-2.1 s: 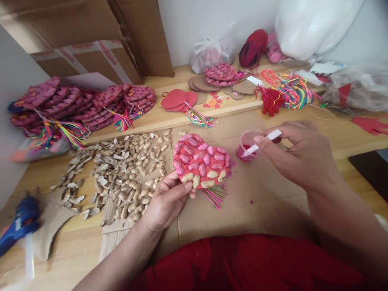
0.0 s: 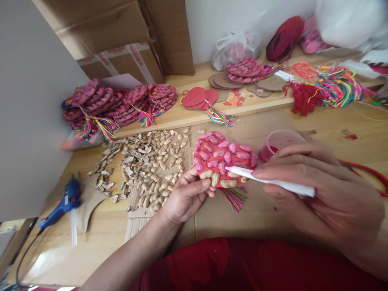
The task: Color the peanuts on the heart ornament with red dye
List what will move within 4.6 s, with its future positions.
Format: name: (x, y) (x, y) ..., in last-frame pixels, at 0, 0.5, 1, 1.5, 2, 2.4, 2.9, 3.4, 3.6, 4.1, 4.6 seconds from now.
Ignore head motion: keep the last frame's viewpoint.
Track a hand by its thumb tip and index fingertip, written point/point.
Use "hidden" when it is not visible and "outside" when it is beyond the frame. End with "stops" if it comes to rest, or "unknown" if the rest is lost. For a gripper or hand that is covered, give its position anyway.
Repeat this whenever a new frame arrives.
white marker pen with pink tip: (270, 180) (271, 182) (273, 184) (274, 179) (268, 187) (268, 184) (263, 179) (270, 182) (265, 184) (264, 179) (280, 175)
left hand: (212, 182)/(212, 175) (212, 182)/(211, 175) (211, 181)/(210, 178) (215, 185)/(214, 179) (215, 186)/(215, 185) (218, 187)/(219, 187) (218, 186)/(218, 183) (212, 180)/(211, 175) (213, 181)/(212, 176) (216, 184)/(214, 177) (211, 181)/(210, 174)
right hand: (265, 185)/(257, 175) (266, 187)/(256, 175) (268, 188)/(260, 179) (267, 185)/(261, 176) (263, 191)/(255, 184) (263, 188)/(257, 177) (262, 185)/(254, 174) (265, 186)/(256, 176) (261, 187)/(254, 180) (260, 183)/(252, 171) (274, 179)/(264, 169)

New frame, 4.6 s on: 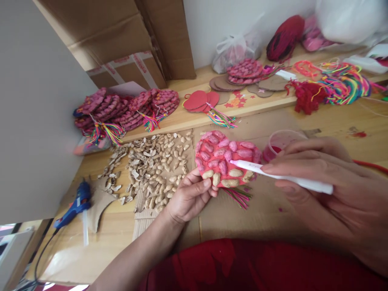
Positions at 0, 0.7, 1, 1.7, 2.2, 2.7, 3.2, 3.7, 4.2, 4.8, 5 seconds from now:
peanut-covered heart ornament with tassel: (226, 160) (221, 156) (219, 155) (219, 158) (219, 158) (214, 157) (219, 160) (221, 161) (221, 159) (218, 158) (217, 157)
white marker pen with pink tip: (281, 175) (268, 180) (264, 176) (261, 182) (269, 177) (365, 128) (302, 141) (298, 141) (358, 140) (276, 172) (280, 170)
left hand: (214, 182)/(213, 175) (217, 182)/(215, 175) (218, 182)/(217, 175) (220, 183)/(219, 172) (217, 179)/(215, 169) (213, 180)/(211, 170) (214, 181)/(213, 174) (218, 184)/(216, 174) stops
right hand: (275, 179)/(264, 170) (264, 182)/(257, 173) (260, 180)/(252, 168) (260, 187)/(249, 178) (267, 182)/(257, 171) (358, 123)/(350, 122) (297, 138)/(296, 139) (293, 139)/(291, 139) (342, 135)/(336, 130) (274, 176)/(266, 171) (278, 173)/(270, 168)

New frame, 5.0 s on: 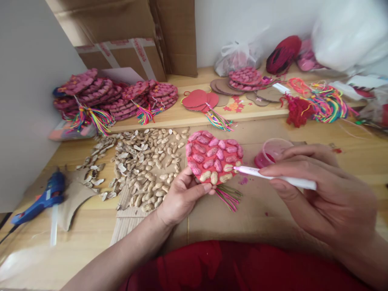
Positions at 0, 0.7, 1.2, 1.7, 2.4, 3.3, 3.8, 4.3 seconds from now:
white marker pen with pink tip: (275, 176) (267, 185) (270, 182) (269, 180) (266, 180) (268, 181) (266, 182) (263, 179)
right hand: (272, 179)/(266, 173) (262, 189)/(255, 181) (264, 186)/(259, 178) (264, 183)/(260, 175) (263, 185)/(259, 176) stops

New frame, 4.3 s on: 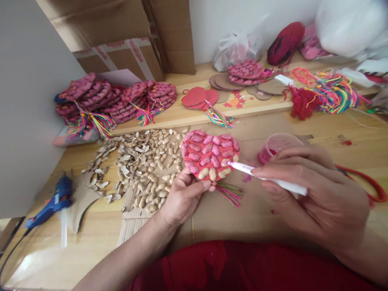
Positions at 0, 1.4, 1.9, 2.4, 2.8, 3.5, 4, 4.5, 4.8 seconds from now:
white marker pen with pink tip: (267, 177) (299, 147) (294, 147) (291, 149) (290, 149) (284, 153) (322, 144) (275, 181) (268, 182)
left hand: (214, 182)/(209, 172) (213, 183)/(206, 171) (212, 183)/(207, 172) (213, 184)/(208, 172) (214, 183)/(207, 169) (217, 185)/(208, 168) (217, 186)/(211, 171) (217, 187)/(212, 173) (220, 190)/(214, 170)
right hand: (265, 181)/(260, 173) (294, 138)/(304, 149) (291, 138)/(300, 150) (283, 139)/(288, 150) (284, 142)/(284, 146) (277, 147)/(280, 149) (313, 139)/(315, 138) (268, 184)/(265, 177) (261, 185)/(260, 180)

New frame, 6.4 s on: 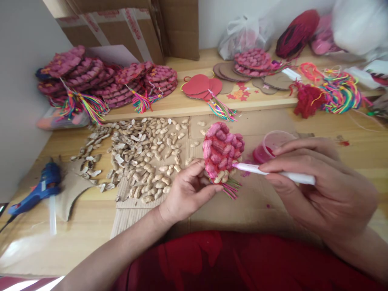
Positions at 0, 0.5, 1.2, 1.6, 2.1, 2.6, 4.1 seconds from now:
peanut-covered heart ornament with tassel: (222, 152) (223, 153) (221, 151) (222, 152) (219, 149) (219, 151) (214, 148)
white marker pen with pink tip: (274, 173) (270, 167) (275, 167) (278, 169) (281, 170) (287, 168) (288, 171)
left hand: (226, 191)/(223, 172) (224, 188)/(223, 172) (221, 186)/(220, 169) (220, 185)/(221, 171) (217, 183)/(215, 169) (217, 183)/(214, 171) (215, 181)/(209, 165)
right hand: (264, 172)/(265, 168) (262, 169)/(263, 164) (267, 169)/(267, 163) (268, 171)/(270, 166) (277, 169)/(276, 166) (279, 167)/(280, 165) (276, 172)/(279, 167)

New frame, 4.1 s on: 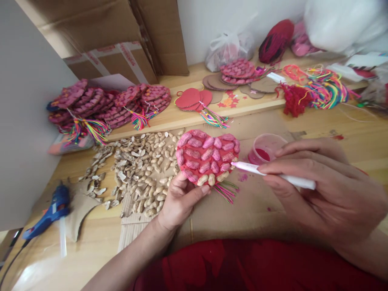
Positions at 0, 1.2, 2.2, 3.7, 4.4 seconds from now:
white marker pen with pink tip: (273, 174) (274, 176) (264, 183) (256, 181) (250, 187)
right hand: (264, 176)/(264, 171) (266, 175)/(266, 173) (260, 185)/(259, 181) (250, 184)/(248, 177) (244, 190)/(240, 185)

